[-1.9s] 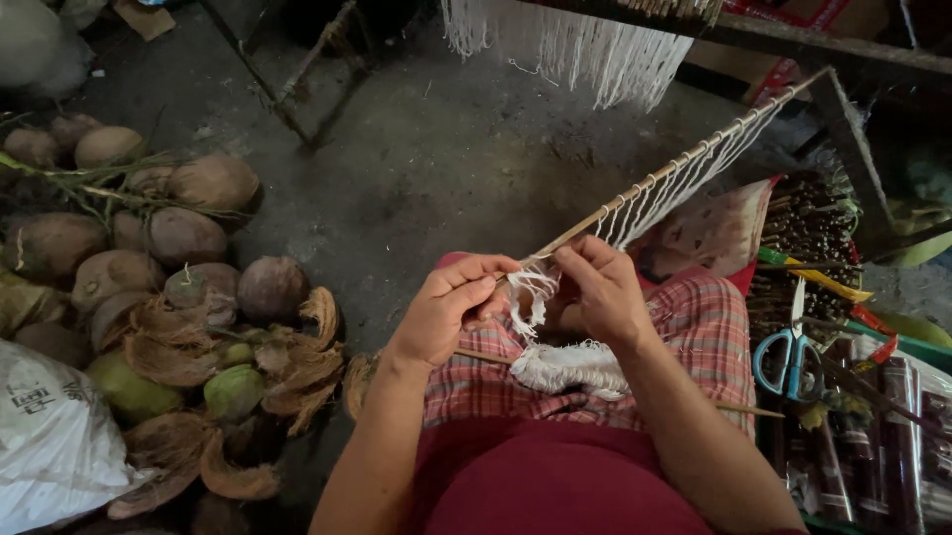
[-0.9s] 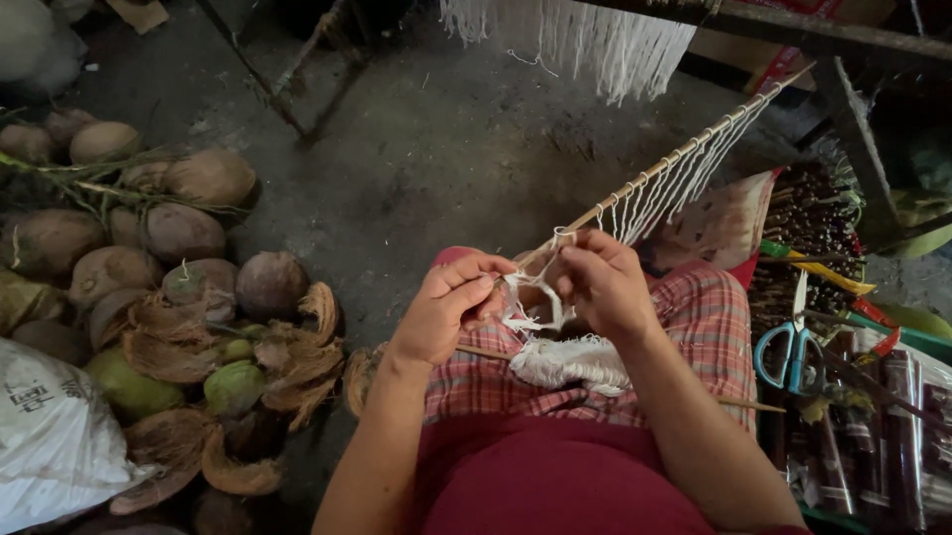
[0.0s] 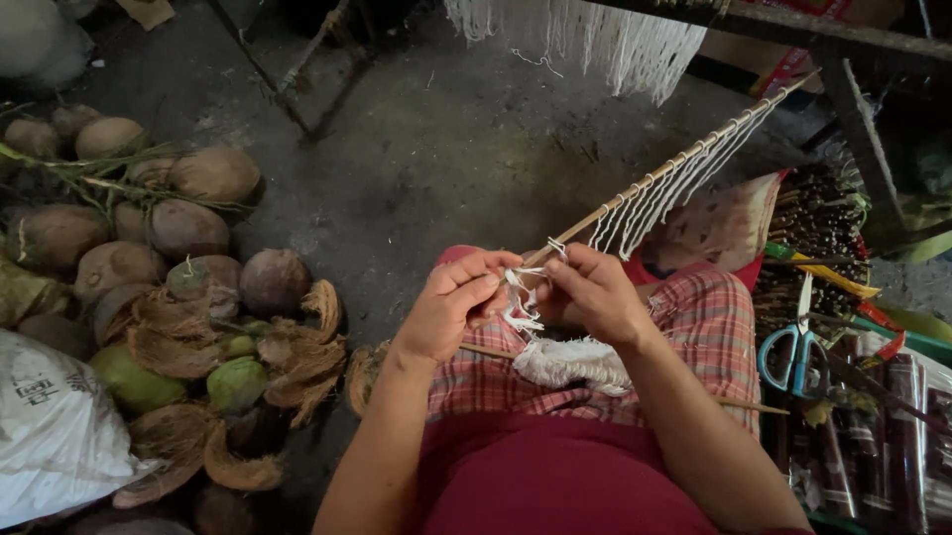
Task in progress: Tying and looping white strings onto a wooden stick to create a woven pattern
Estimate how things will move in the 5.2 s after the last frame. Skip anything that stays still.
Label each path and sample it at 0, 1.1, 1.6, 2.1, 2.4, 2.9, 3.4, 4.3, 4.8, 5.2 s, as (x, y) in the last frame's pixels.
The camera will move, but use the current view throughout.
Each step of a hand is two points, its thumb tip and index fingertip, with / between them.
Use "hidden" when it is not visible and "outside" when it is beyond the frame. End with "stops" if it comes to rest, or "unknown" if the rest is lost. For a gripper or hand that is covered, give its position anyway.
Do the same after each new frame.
wooden stick with hanging white strings: (665, 168) (668, 177) (661, 184) (658, 180) (667, 183) (671, 175) (674, 171) (673, 98) (684, 121) (659, 133)
small bunch of white strings: (519, 300) (522, 304) (523, 309) (525, 310) (521, 306) (518, 305) (521, 302) (486, 274) (487, 294) (468, 293)
left hand: (497, 280)/(514, 261) (498, 284)/(518, 264) (499, 291)/(523, 271) (497, 287)/(519, 267) (496, 284)/(512, 271) (489, 284)/(510, 266) (490, 283)/(510, 264) (453, 238)/(479, 212) (434, 241)/(468, 216) (419, 250)/(451, 233)
right hand: (544, 267)/(540, 279) (549, 277)/(548, 283) (549, 266)/(549, 280) (562, 252)/(559, 267) (570, 256)/(568, 266) (577, 247)/(573, 254) (583, 240)/(575, 251) (513, 241)/(524, 222) (536, 312)/(533, 307) (538, 338)/(543, 341)

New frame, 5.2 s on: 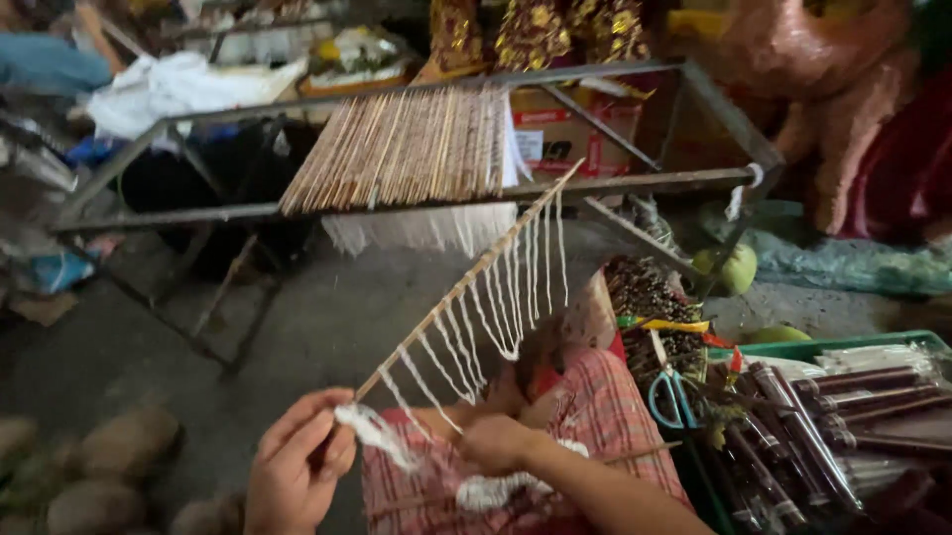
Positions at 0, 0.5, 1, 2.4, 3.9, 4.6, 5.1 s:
wooden stick with hanging white strings: (469, 278) (475, 279) (507, 263) hidden (478, 161) stops
small bunch of white strings: (376, 435) (427, 435) (449, 425) hidden hidden hidden hidden
left hand: (327, 415)/(350, 393) (403, 402)/(407, 390) (446, 420)/(445, 386) (498, 400)/(494, 407) (497, 410)/(493, 417) (500, 409)/(496, 416) (497, 399)/(489, 410)
right hand: (468, 461)/(475, 462) (427, 373)/(427, 389) (465, 357)/(471, 374) unknown

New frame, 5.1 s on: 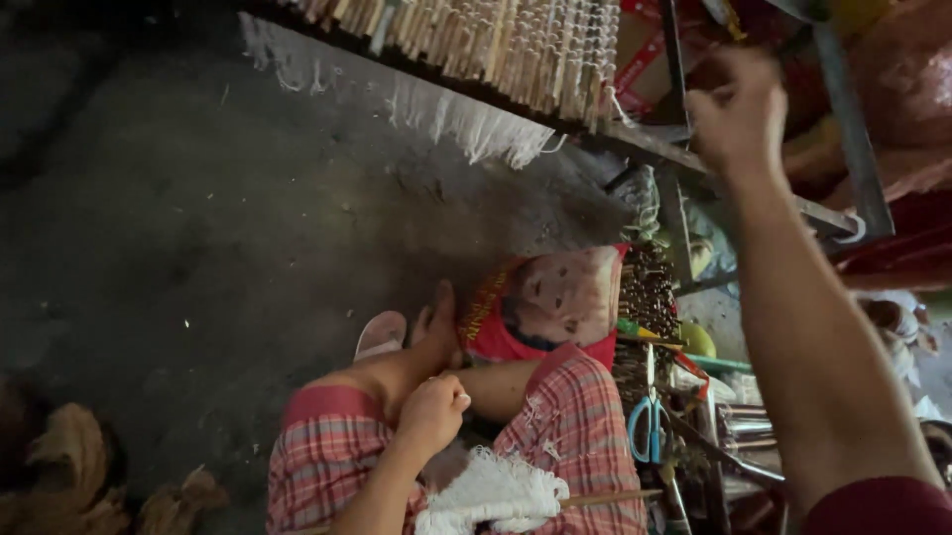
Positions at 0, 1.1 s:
right hand: (692, 94)/(713, 54) (635, 297)/(636, 293)

